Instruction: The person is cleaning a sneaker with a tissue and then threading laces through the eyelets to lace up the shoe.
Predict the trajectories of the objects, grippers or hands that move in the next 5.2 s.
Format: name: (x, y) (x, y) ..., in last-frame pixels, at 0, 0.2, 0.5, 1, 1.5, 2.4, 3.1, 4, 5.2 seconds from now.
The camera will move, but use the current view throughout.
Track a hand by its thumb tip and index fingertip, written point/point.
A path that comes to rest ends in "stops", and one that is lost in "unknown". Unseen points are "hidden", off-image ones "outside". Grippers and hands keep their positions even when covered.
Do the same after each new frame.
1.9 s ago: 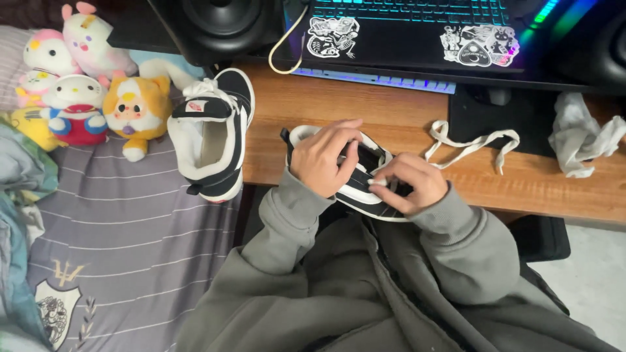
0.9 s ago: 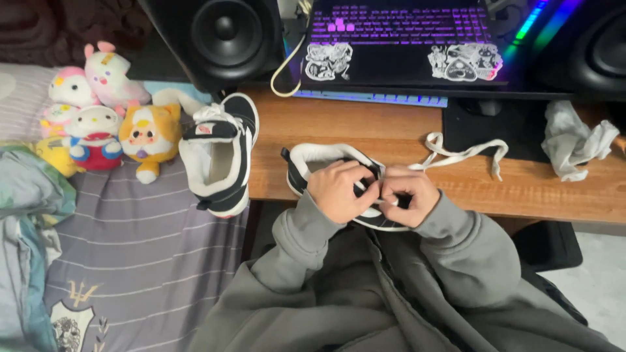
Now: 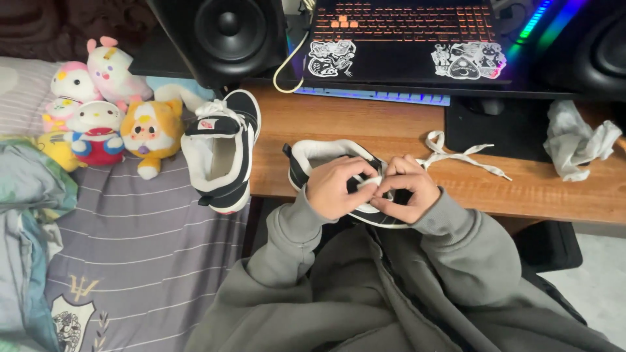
white shoelace: (421, 163) (410, 164) (393, 168) (394, 171) (393, 171) (394, 177) (401, 196) (408, 199) (418, 199)
left hand: (377, 186)/(371, 180) (363, 165)/(363, 162) (345, 153)/(349, 148) (352, 158)/(357, 157) (352, 158)/(357, 159) (355, 160)/(360, 159) (356, 162)/(360, 160) (358, 161)/(358, 164) (359, 162)/(357, 166)
right hand: (370, 202)/(378, 198) (372, 202)/(381, 202) (376, 204)/(390, 202) (379, 200)/(399, 204) (379, 199)/(397, 204) (381, 203)/(399, 206) (362, 207)/(381, 203) (373, 202)/(392, 204) (367, 195)/(378, 199)

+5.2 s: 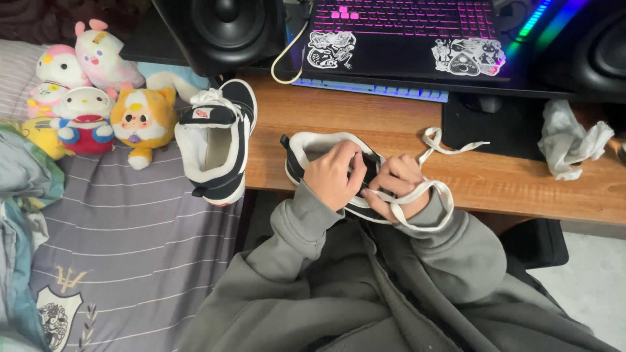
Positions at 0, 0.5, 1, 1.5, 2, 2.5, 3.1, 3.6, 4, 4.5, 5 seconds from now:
white shoelace: (416, 194) (423, 193) (460, 179) (437, 170) (439, 168) (397, 159) (359, 156) (386, 168) (394, 170) (402, 170) (405, 170)
left hand: (358, 155)/(356, 159) (358, 155)/(356, 160) (359, 154)/(356, 136) (363, 156)/(367, 136) (370, 173)/(374, 152) (329, 136)/(349, 134) (242, 124)/(294, 117) (371, 163)/(374, 146) (369, 159)/(369, 144) stops
right hand: (364, 189)/(376, 194) (421, 196)/(431, 203) (505, 144)/(524, 143) (413, 177)/(417, 154) (369, 175)/(366, 166) (387, 174)/(395, 174) (376, 169)/(383, 154) (385, 162)/(388, 161) (402, 160)/(402, 153) (414, 149)/(412, 154) (421, 144)/(414, 150)

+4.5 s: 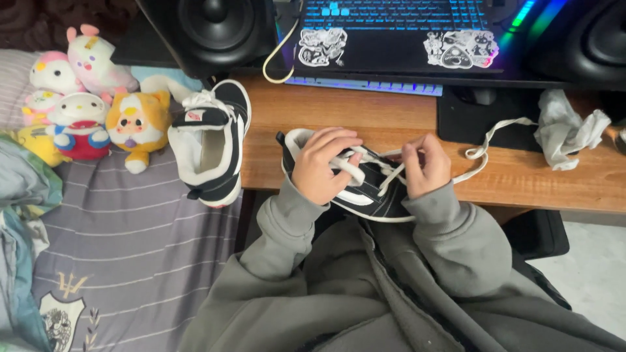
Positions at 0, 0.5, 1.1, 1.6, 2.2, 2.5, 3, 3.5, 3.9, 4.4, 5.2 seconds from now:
white shoelace: (399, 166) (402, 167) (410, 162) (409, 163) (420, 162) (420, 162) (427, 162) (429, 165) (428, 164) (430, 163) (435, 157)
left hand: (361, 153)/(364, 142) (361, 153)/(363, 143) (364, 154)/(363, 144) (371, 161)/(362, 144) (372, 173)/(364, 148) (366, 167)/(362, 148) (365, 162)/(361, 147) (363, 160)/(361, 148) stops
right hand: (411, 145)/(409, 150) (417, 139)/(410, 146) (413, 138)/(404, 142) (405, 143)/(404, 146) (412, 139)/(402, 140) (386, 151)/(387, 151) (387, 151)/(387, 149) (380, 151)/(384, 152) (379, 154)/(382, 149) (382, 155)/(385, 153) (409, 137)/(405, 144)

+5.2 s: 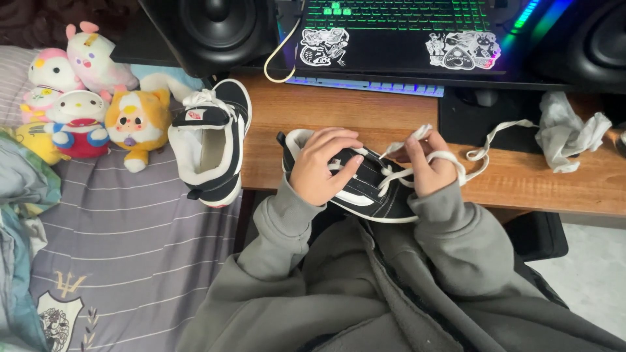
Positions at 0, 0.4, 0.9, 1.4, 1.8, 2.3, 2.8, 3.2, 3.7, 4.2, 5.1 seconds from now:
black sneaker with white stripe, partly unlaced: (357, 178) (359, 177) (357, 177) (354, 170) (352, 171) (347, 169) (343, 164) stops
white shoelace: (435, 156) (456, 156) (453, 160) (447, 162) (430, 111) (424, 140) (422, 148) (424, 151) (429, 149) (423, 145) (410, 150)
left hand: (361, 156)/(362, 146) (360, 154)/(360, 146) (356, 148)/(357, 138) (385, 171)/(374, 163) (382, 170)/(374, 170) (362, 164)/(356, 166) (340, 155)/(334, 157) (346, 154)/(359, 146) (350, 153)/(365, 162) (354, 163)/(344, 162) (351, 158)/(342, 160)
right hand: (409, 136)/(405, 143) (468, 118)/(475, 167) (415, 199)/(414, 161) (420, 185)/(420, 176) (400, 129)/(392, 125) (368, 187)/(367, 178) (355, 188)/(364, 180) (352, 188)/(369, 187) (355, 185)/(371, 185) (361, 189)/(373, 191) (355, 193)/(368, 196)

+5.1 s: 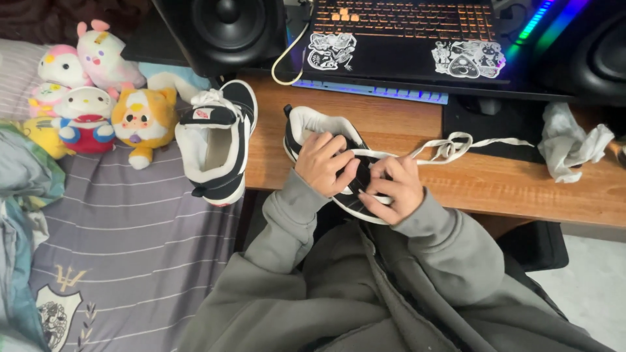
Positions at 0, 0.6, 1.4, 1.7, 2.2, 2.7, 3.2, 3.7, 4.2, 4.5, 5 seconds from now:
white shoelace: (416, 154) (418, 153) (415, 150) (412, 154) (408, 162) (406, 173) (403, 180) (401, 190) (399, 195) (403, 197) (405, 199)
right hand: (360, 196)/(373, 199) (369, 199)/(383, 204) (360, 188)/(372, 193) (371, 189)/(382, 194) (373, 192)/(384, 200) (379, 191)/(390, 199) (373, 191)/(387, 200) (371, 194)/(386, 200) (368, 190)/(384, 197) (378, 192)/(386, 202) (379, 193)/(391, 201)

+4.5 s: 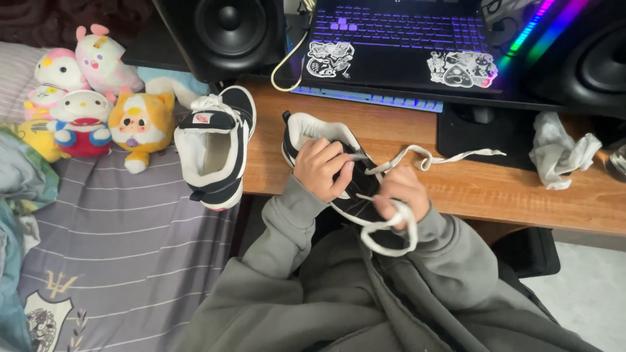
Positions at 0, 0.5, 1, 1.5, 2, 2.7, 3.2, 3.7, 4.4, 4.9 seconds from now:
white shoelace: (399, 202) (402, 204) (402, 210) (413, 206) (489, 153) (460, 194) (420, 160) (370, 153) (395, 167) (401, 170)
left hand: (352, 164)/(346, 166) (352, 162)/(345, 169) (352, 162)/(344, 169) (354, 162)/(345, 167) (352, 158)/(344, 167) (382, 169)/(384, 170) (354, 152)/(343, 163) (309, 131)/(300, 131) (375, 175)/(377, 157) (368, 176)/(374, 158)
right hand: (374, 197)/(383, 207) (376, 198)/(387, 206) (373, 199)/(387, 210) (384, 200)/(396, 209) (492, 143)/(503, 126) (501, 118)/(490, 89) (387, 192)/(389, 175) (372, 171)/(374, 165) (376, 168)/(377, 163) (382, 167)/(383, 161)

